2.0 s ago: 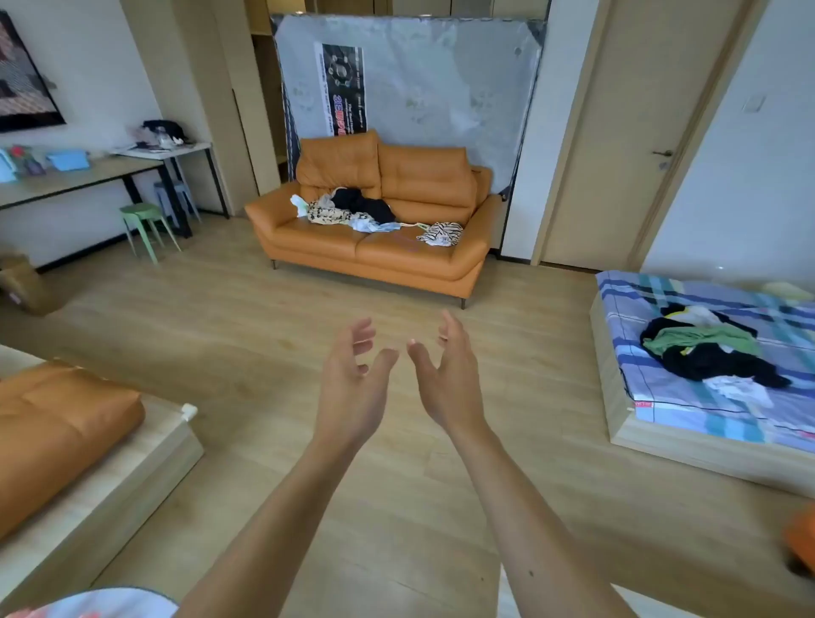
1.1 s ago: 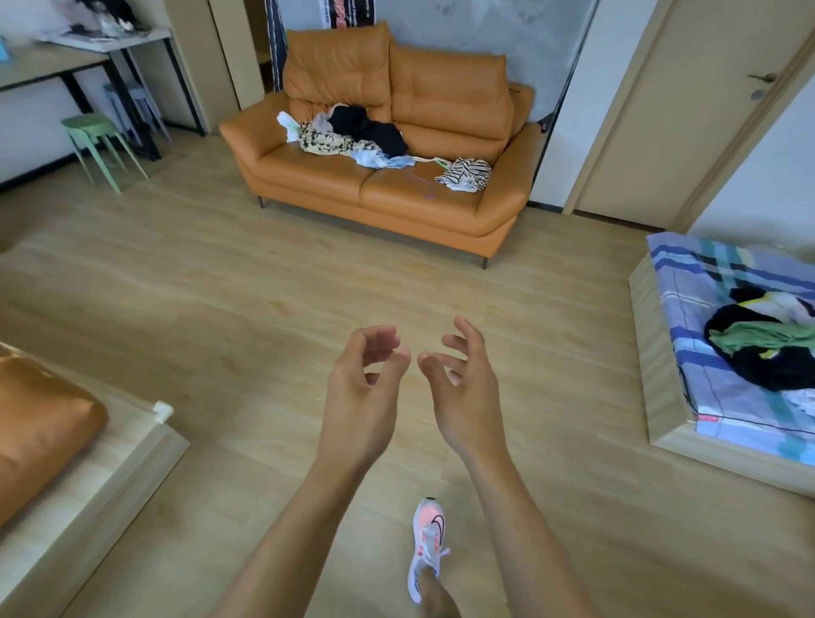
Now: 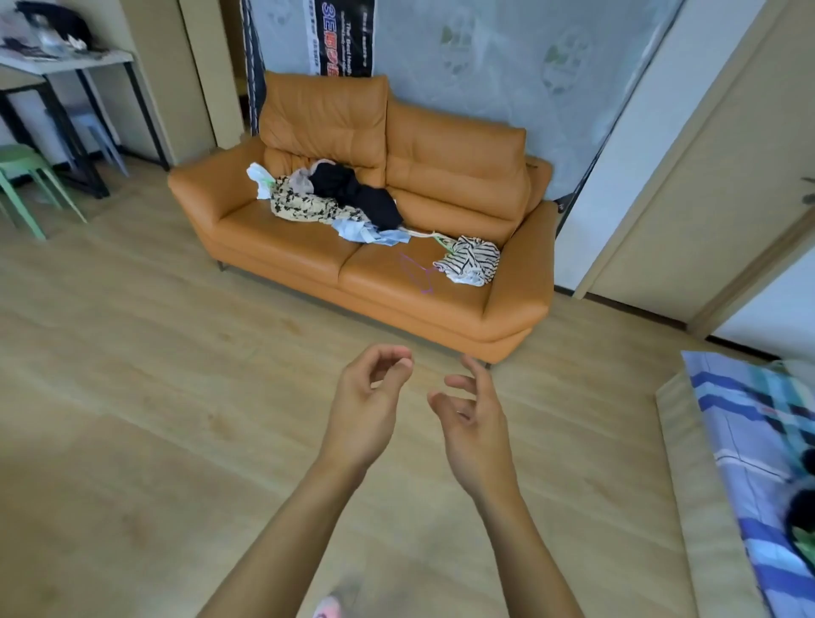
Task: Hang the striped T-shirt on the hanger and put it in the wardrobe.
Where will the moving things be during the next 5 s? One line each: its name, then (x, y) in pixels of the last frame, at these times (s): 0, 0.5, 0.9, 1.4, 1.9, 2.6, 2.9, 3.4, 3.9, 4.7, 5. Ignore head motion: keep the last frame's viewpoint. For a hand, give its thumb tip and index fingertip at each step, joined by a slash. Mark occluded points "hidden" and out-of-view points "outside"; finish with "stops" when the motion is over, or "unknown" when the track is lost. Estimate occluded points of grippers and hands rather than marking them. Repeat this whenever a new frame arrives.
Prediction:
black and white striped T-shirt: (470, 260) (470, 260) (470, 260) (470, 260) (470, 260) (470, 260) (470, 260) (473, 210) (467, 133) (424, 109) (427, 116)
left hand: (406, 360)/(413, 358) (424, 234)/(427, 235) (440, 171)/(442, 175) (442, 141)/(444, 147) (452, 139)/(455, 142) (467, 176)/(469, 176) (464, 188)/(465, 190) (456, 179)/(458, 180) (469, 116)/(467, 120) (442, 51)/(444, 49) (448, 57)/(447, 54)
right hand: (434, 390)/(461, 352) (440, 257)/(455, 241) (447, 182)/(455, 181) (446, 168)/(454, 162) (459, 176)/(466, 177) (468, 238)/(469, 239) (461, 257)/(465, 259) (469, 194)/(467, 200) (470, 86)/(468, 95) (429, 105)/(431, 101) (436, 75)/(435, 71)

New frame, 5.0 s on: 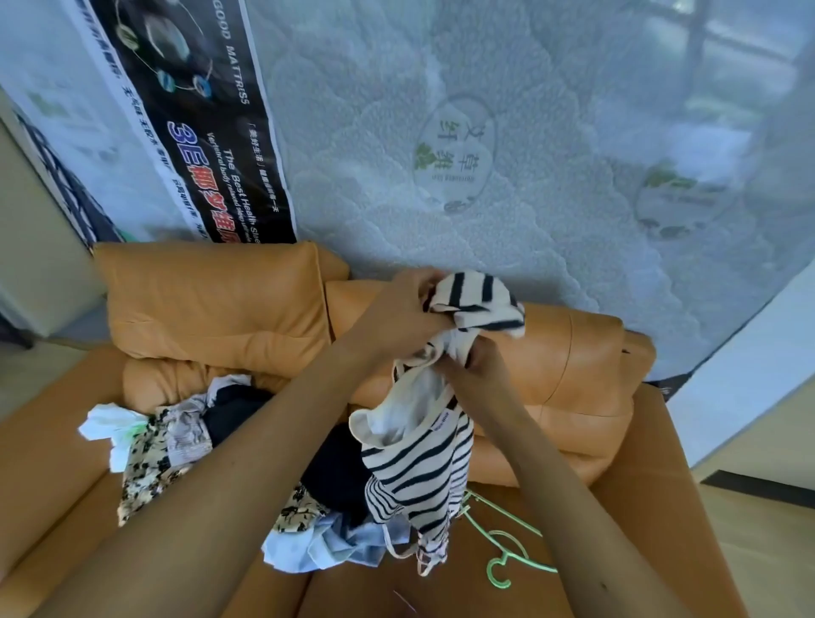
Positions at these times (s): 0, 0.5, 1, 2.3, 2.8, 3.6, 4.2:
black and white striped T-shirt: (420, 433) (455, 445) (406, 468) (402, 411) (400, 456) (398, 512) (393, 519)
purple wire hanger: (406, 603) (406, 603) (406, 603) (406, 603) (406, 603) (406, 603) (447, 564)
left hand: (471, 319)/(460, 291) (409, 357)/(403, 389) (471, 284)/(435, 312) unknown
right hand: (434, 352)/(429, 336) (521, 347)/(516, 347) (449, 381)/(457, 333) (550, 305)/(546, 301) (483, 448)/(482, 451) outside outside

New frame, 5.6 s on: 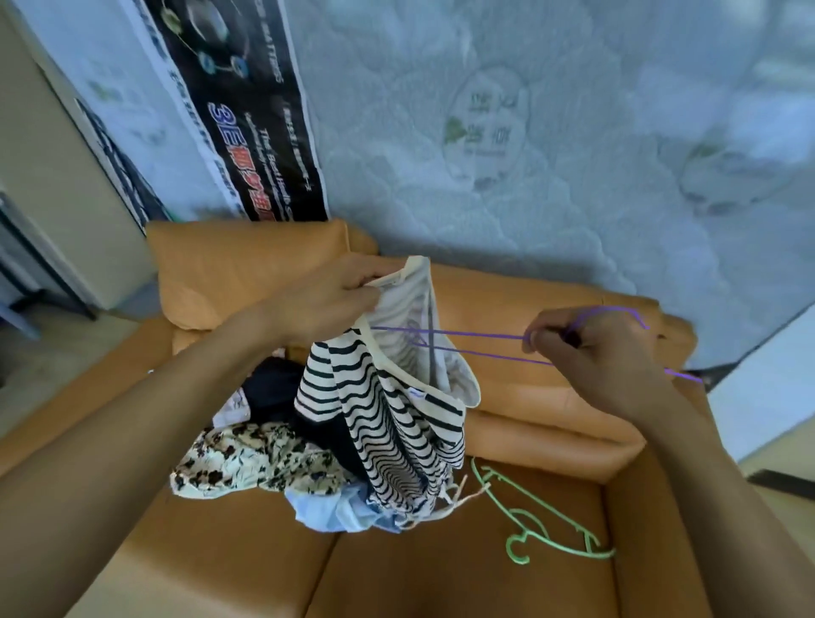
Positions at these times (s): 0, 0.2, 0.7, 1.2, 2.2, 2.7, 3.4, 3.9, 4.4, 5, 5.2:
black and white striped T-shirt: (388, 408) (390, 409) (388, 447) (388, 409) (380, 406) (394, 419) (358, 393) (357, 371) (377, 380) (365, 375) (368, 374)
purple wire hanger: (535, 344) (526, 327) (468, 326) (473, 289) (354, 282) (416, 296) (383, 252) (387, 233) (430, 221) (366, 217) (365, 219)
left hand: (376, 294)/(431, 275) (377, 292)/(443, 260) (417, 312)/(475, 264) (434, 255)/(462, 253) (303, 258)/(328, 251) (348, 289)/(393, 268) (318, 214)/(349, 204) (315, 193)/(332, 186) (269, 181)/(276, 206) (291, 168)/(275, 196) (290, 174)/(273, 198)
right hand: (533, 337)/(530, 359) (516, 317)/(515, 339) (445, 299)/(448, 325) (504, 337)/(511, 330) (554, 315)/(540, 297) (500, 267)/(488, 254) (518, 269)/(541, 207) (448, 223)/(486, 194) (504, 215)/(536, 247) (560, 241)/(541, 201) (554, 253)/(548, 227)

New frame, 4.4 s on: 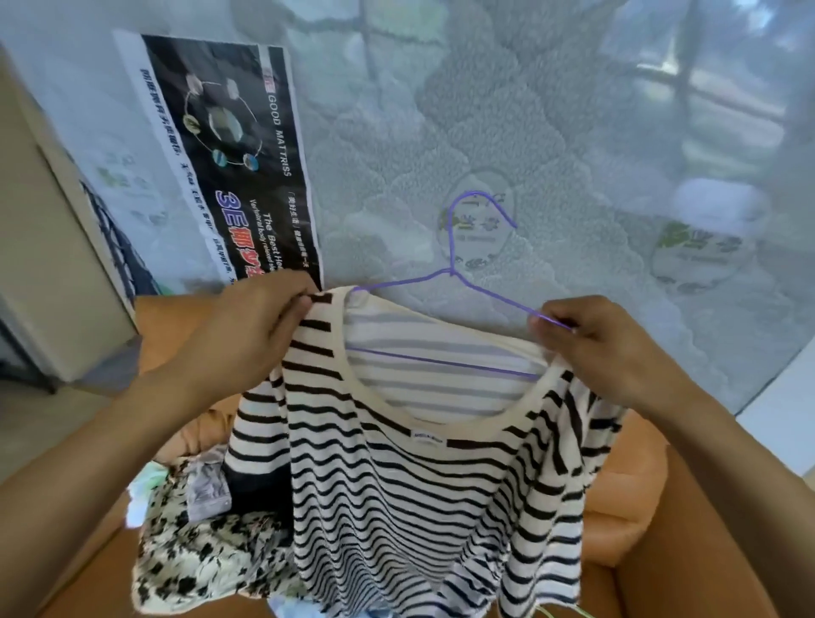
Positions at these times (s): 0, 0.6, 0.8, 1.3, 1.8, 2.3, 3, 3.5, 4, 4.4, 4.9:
black and white striped T-shirt: (420, 491) (415, 490) (418, 490) (409, 494) (448, 486) (427, 501) (447, 471) (466, 480) (483, 486) (407, 541) outside
purple wire hanger: (446, 312) (392, 307) (392, 310) (392, 326) (427, 317) (443, 311) (470, 250) (472, 282) (450, 290) (360, 285) outside
left hand: (315, 293)/(316, 313) (335, 281)/(322, 308) (333, 285)/(319, 310) (318, 303)/(314, 309) (355, 296)/(363, 302) (369, 304)/(354, 302) (280, 214)/(266, 264) (348, 264)/(354, 280) (446, 255)/(468, 243) (345, 229)/(381, 212) outside
right hand: (528, 318)/(562, 349) (590, 350)/(572, 316) (588, 363)/(581, 340) (604, 374)/(579, 337) (503, 293)/(520, 263) (546, 313)/(584, 354) (608, 272)/(642, 306) (608, 272)/(627, 307) (586, 254)/(579, 277) (509, 306)/(507, 274) unknown

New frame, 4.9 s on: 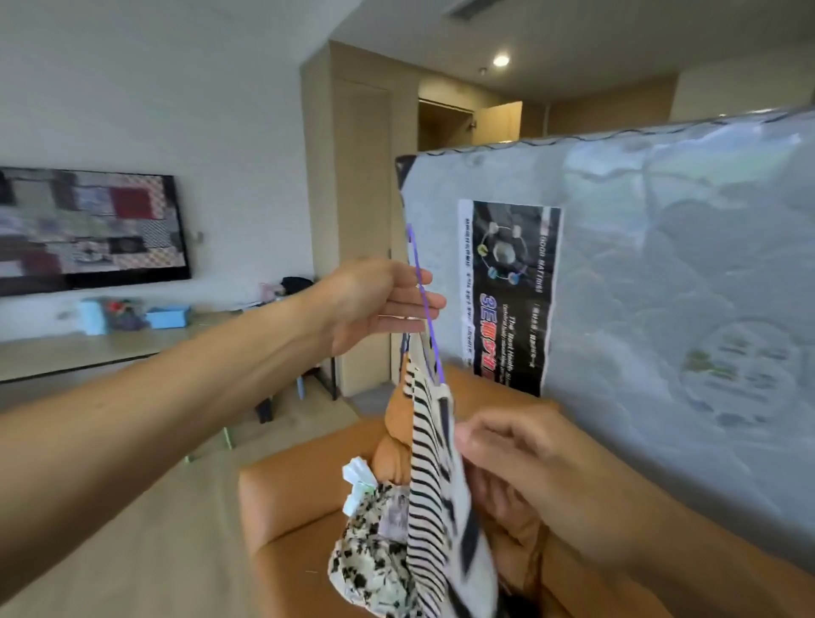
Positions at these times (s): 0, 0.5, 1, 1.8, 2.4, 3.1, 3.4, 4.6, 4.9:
black and white striped T-shirt: (439, 503) (195, 465) (22, 452) (96, 354) (146, 314) (221, 281) (250, 276) (371, 260) (396, 259)
purple wire hanger: (428, 331) (208, 299) (52, 321) (97, 277) (157, 265) (238, 252) (270, 247) (386, 239) (409, 237)
left hand: (408, 277)/(430, 282) (226, 261)/(241, 266) (18, 359)/(54, 355) (50, 316)/(70, 318) (127, 289)/(138, 290) (221, 271)/(226, 272) (254, 265)/(258, 266) (372, 252)/(373, 253) (396, 250)/(397, 251)
right hand: (453, 430)/(461, 472) (183, 396)/(240, 398) (56, 387)/(77, 398) (106, 308)/(102, 316) (159, 283)/(162, 291) (230, 264)/(233, 271) (262, 259)/(264, 266) (382, 247)/(382, 252) (407, 245)/(406, 248)

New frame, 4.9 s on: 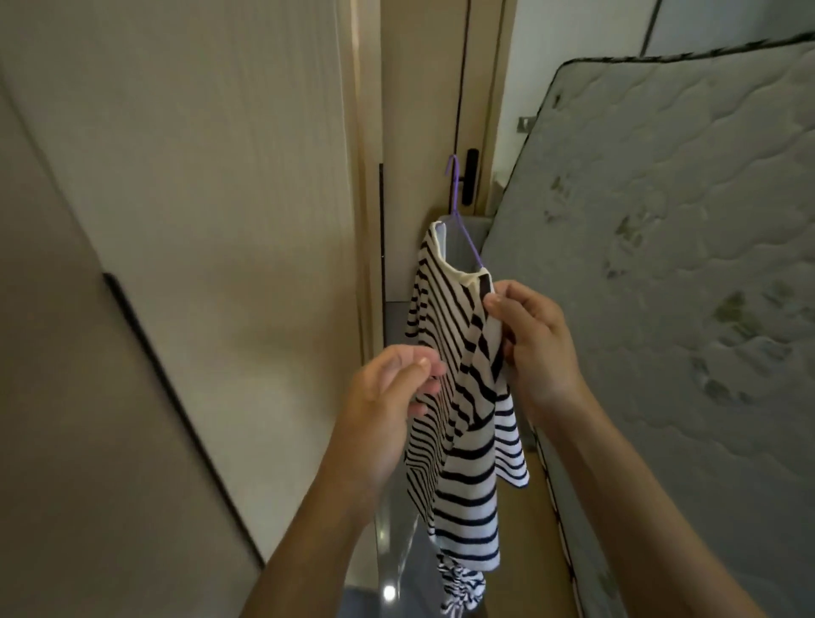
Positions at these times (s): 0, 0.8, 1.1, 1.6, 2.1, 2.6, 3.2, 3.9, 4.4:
black and white striped T-shirt: (461, 414) (413, 224) (388, 212) (351, 205) (326, 192) (288, 129) (227, 82) (215, 97) (225, 103)
purple wire hanger: (458, 233) (405, 163) (371, 154) (327, 146) (292, 144) (247, 88) (175, 25) (163, 45) (170, 50)
left hand: (423, 357)/(445, 363) (434, 230)/(427, 217) (402, 215)/(392, 204) (378, 220)/(368, 213) (313, 188)/(312, 182) (262, 137)/(265, 136) (199, 81)/(202, 82) (196, 87)/(199, 88) (206, 91)/(210, 93)
right hand: (484, 295)/(481, 318) (419, 203)/(419, 211) (386, 188)/(390, 201) (345, 178)/(343, 184) (308, 168)/(310, 171) (266, 107)/(265, 112) (195, 41)/(189, 45) (190, 56)/(188, 61) (196, 63)/(200, 69)

